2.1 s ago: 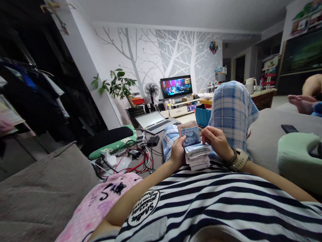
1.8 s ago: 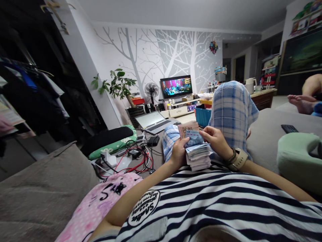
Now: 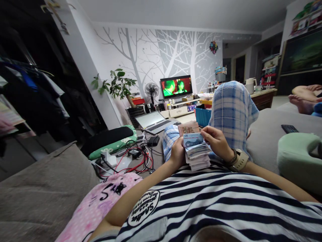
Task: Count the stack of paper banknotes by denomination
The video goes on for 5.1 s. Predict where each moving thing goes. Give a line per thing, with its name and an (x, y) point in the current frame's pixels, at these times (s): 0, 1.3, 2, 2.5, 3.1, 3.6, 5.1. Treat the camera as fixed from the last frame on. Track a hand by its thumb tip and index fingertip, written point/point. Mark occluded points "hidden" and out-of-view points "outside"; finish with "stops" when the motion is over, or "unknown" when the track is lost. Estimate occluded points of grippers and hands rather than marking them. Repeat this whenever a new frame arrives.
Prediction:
left hand: (185, 141)/(191, 143) (190, 137)/(194, 137) (185, 137)/(191, 142) (186, 137)/(191, 142) (185, 138)/(190, 143) (186, 136)/(190, 139) (186, 139)/(190, 144)

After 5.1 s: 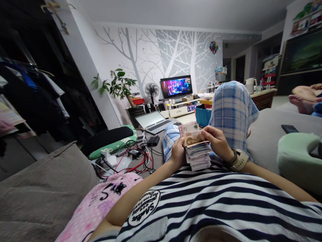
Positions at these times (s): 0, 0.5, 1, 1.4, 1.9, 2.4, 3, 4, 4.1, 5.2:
left hand: (186, 139)/(190, 144) (186, 138)/(189, 143) (187, 135)/(189, 136) (190, 136)/(191, 138) (187, 134)/(189, 138) (187, 142)/(190, 145) (188, 142)/(191, 143) (190, 137)/(191, 140) (191, 137)/(193, 139) (186, 142)/(189, 144)

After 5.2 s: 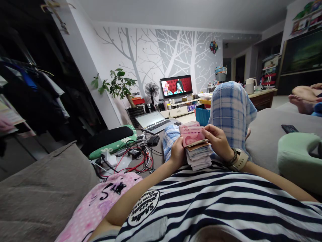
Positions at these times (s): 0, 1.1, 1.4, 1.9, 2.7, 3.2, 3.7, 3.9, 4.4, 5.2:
left hand: (186, 141)/(189, 144) (184, 140)/(190, 143) (185, 140)/(190, 144) (185, 139)/(191, 142) (187, 133)/(195, 137) (187, 138)/(191, 143) (184, 139)/(190, 143) (185, 137)/(190, 141) (191, 136)/(192, 140) (186, 137)/(191, 142)

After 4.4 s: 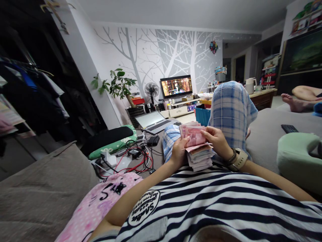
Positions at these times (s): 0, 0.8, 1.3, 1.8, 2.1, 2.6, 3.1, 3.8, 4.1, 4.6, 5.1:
right hand: (200, 131)/(206, 139) (200, 131)/(206, 137) (201, 132)/(204, 136) (200, 134)/(202, 137) (202, 130)/(204, 137) (202, 130)/(204, 137) (202, 131)/(202, 134) (201, 129)/(206, 133) (201, 130)/(204, 130) (202, 129)/(205, 136) (202, 129)/(205, 136)

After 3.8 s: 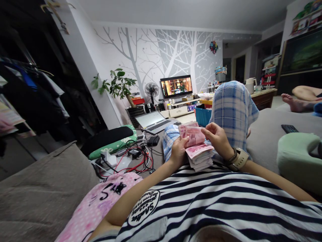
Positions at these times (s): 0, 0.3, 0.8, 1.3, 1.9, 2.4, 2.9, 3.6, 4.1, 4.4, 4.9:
left hand: (191, 137)/(192, 134) (192, 137)/(192, 134) (184, 138)/(188, 139) (185, 139)/(189, 142) (185, 137)/(188, 140) (187, 137)/(191, 138) (188, 136)/(191, 137) (192, 138)/(192, 135) (185, 137)/(187, 141) stops

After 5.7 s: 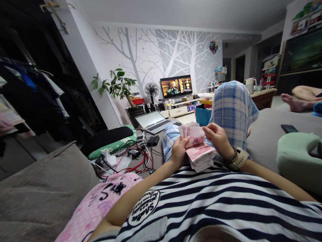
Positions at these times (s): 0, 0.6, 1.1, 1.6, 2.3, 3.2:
left hand: (191, 137)/(192, 135) (184, 137)/(188, 138) (186, 138)/(189, 138) (188, 138)/(191, 136) (189, 136)/(190, 135) (185, 137)/(189, 141)

